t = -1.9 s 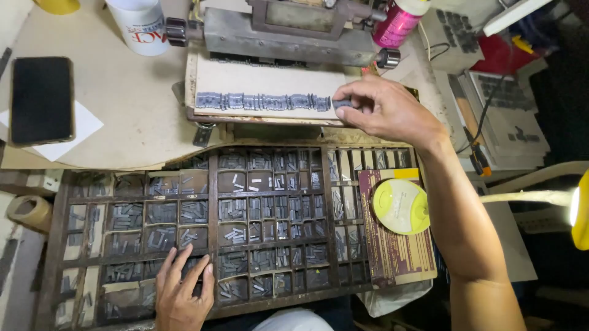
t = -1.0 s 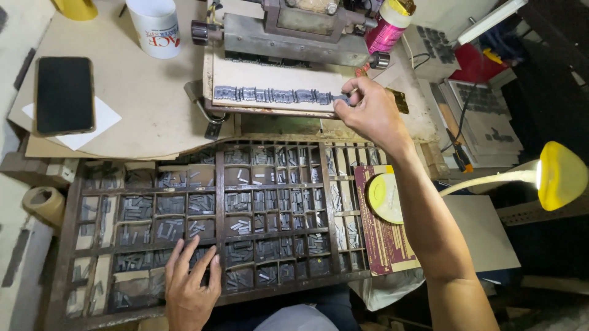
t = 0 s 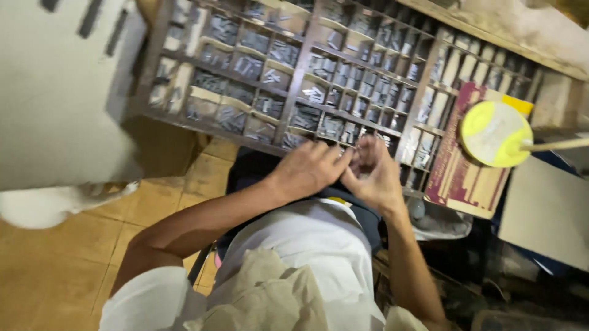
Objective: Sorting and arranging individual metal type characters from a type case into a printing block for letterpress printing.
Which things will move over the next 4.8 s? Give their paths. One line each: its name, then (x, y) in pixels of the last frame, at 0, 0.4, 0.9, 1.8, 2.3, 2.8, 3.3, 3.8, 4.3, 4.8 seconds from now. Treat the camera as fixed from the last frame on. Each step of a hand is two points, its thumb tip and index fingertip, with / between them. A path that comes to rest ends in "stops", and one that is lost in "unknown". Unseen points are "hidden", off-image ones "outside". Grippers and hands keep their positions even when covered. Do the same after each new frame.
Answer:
small bunch of metal type: (383, 120) (341, 170) (342, 172) (304, 146) (307, 154) (253, 170) (236, 164) (227, 159) (232, 161) (247, 163)
left hand: (335, 162)/(350, 152) (338, 175)/(350, 161) (338, 167)/(352, 158) (305, 143)/(313, 135) (313, 153)/(320, 145) (256, 174)/(265, 170) (240, 167)/(244, 158) (233, 161)/(238, 151) (235, 160)/(239, 147) (246, 166)/(250, 152)
right hand: (343, 167)/(358, 145) (349, 177)/(355, 166) (345, 176)/(350, 164) (322, 146)/(324, 135) (315, 155)/(317, 147) (254, 129)/(254, 123) (260, 123)/(260, 116) (260, 134)/(262, 111) (261, 142)/(259, 128) (249, 168)/(244, 156)

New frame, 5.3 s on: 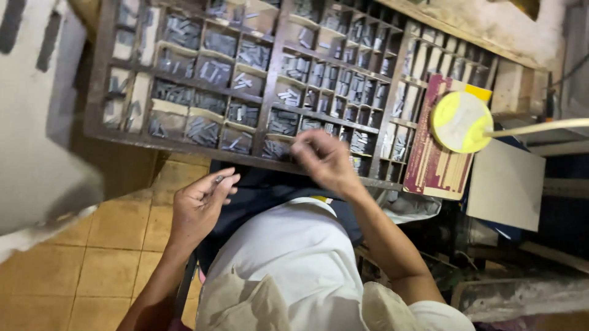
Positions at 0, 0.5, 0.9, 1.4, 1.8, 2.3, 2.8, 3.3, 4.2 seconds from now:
small bunch of metal type: (219, 179) (224, 179) (229, 177) (190, 179) (231, 176) (238, 181) (228, 181) (234, 176) (219, 178)
left hand: (228, 182)/(234, 170) (233, 181)/(239, 169) (235, 179)/(238, 166) (197, 182)/(199, 161) (226, 181)/(233, 164) (238, 185)/(242, 167) (230, 186)/(235, 167) (235, 181)/(242, 159) (222, 183)/(227, 161)
right hand: (295, 146)/(294, 142) (339, 124)/(357, 105) (280, 143)/(281, 132) (176, 119)/(170, 95) (237, 181)/(228, 164) (238, 185)/(232, 175) (253, 149)/(252, 142) (230, 97)/(233, 106) (288, 150)/(287, 143)

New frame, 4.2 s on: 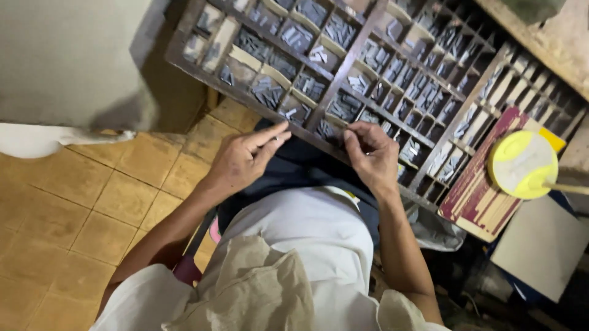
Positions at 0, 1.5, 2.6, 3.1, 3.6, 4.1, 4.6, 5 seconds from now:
left hand: (279, 143)/(290, 124) (269, 136)/(275, 115) (313, 109)/(321, 88) (325, 95)/(326, 81) outside outside outside outside
right hand: (347, 134)/(348, 127) (319, 22)/(317, 16) outside outside outside outside outside outside

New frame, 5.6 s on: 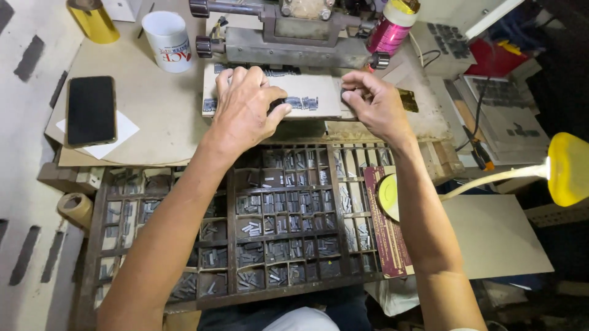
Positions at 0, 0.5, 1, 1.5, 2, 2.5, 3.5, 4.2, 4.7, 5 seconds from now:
left hand: (285, 109)/(282, 99) (343, 101)/(344, 90) (287, 157)/(294, 151) (220, 113)/(218, 93) (242, 111)/(238, 98) (243, 100)/(241, 84) (223, 122)/(218, 92) (231, 111)/(229, 95) (231, 104)/(232, 92) (261, 83)/(264, 70)
right hand: (346, 95)/(344, 79) (360, 95)/(360, 79) (314, 107)/(308, 100) (259, 110)/(247, 91) (256, 107)/(250, 94) (346, 97)/(339, 89) (254, 114)/(245, 93) (341, 90)/(341, 72) (355, 91)/(355, 78) (377, 95)/(380, 82)

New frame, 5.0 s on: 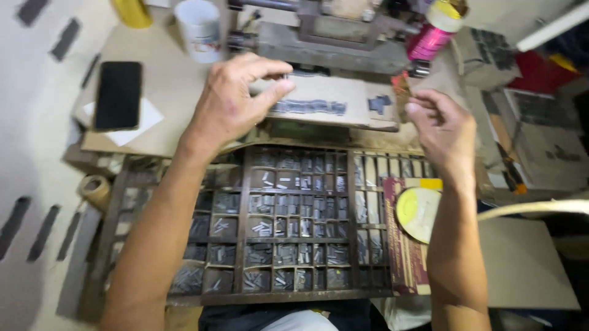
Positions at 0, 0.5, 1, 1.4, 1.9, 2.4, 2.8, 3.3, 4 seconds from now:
left hand: (288, 86)/(293, 72) (374, 113)/(379, 102) (335, 117)/(361, 111) (216, 118)/(220, 96) (219, 119)/(232, 101) (221, 121)/(233, 100) (225, 122)/(235, 101) (233, 126)/(236, 101) (232, 130)/(231, 99)
right hand: (410, 106)/(415, 93) (393, 113)/(396, 96) (398, 107)/(396, 96) (345, 111)/(332, 94) (331, 114)/(324, 90) (330, 115)/(325, 96) (323, 118)/(321, 106) (327, 119)/(325, 104) (324, 116)/(321, 107)

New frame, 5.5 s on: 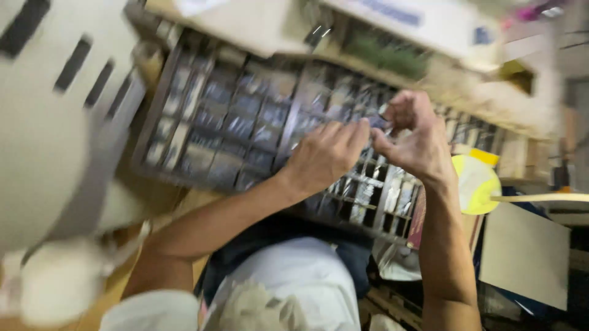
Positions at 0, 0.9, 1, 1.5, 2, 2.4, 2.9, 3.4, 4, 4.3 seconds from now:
small bunch of metal type: (377, 122) (312, 216) (309, 217) (301, 215) (254, 193) (236, 194) (247, 192) (253, 193) (232, 185) (201, 181)
left hand: (357, 133)/(374, 117) (303, 220)/(315, 209) (302, 219)/(313, 206) (303, 216)/(306, 206) (262, 196)/(265, 186) (240, 194)/(243, 187) (254, 194)/(258, 187) (261, 195)/(264, 188) (240, 187)/(241, 177) (208, 183)/(208, 172)
right hand: (373, 131)/(394, 102) (312, 222)/(318, 206) (312, 222)/(317, 209) (306, 220)/(310, 209) (336, 209)/(339, 205) (377, 182)/(382, 179) (380, 135)/(393, 124) (373, 183)/(397, 168) (287, 179)/(288, 172) (234, 109)/(235, 111)

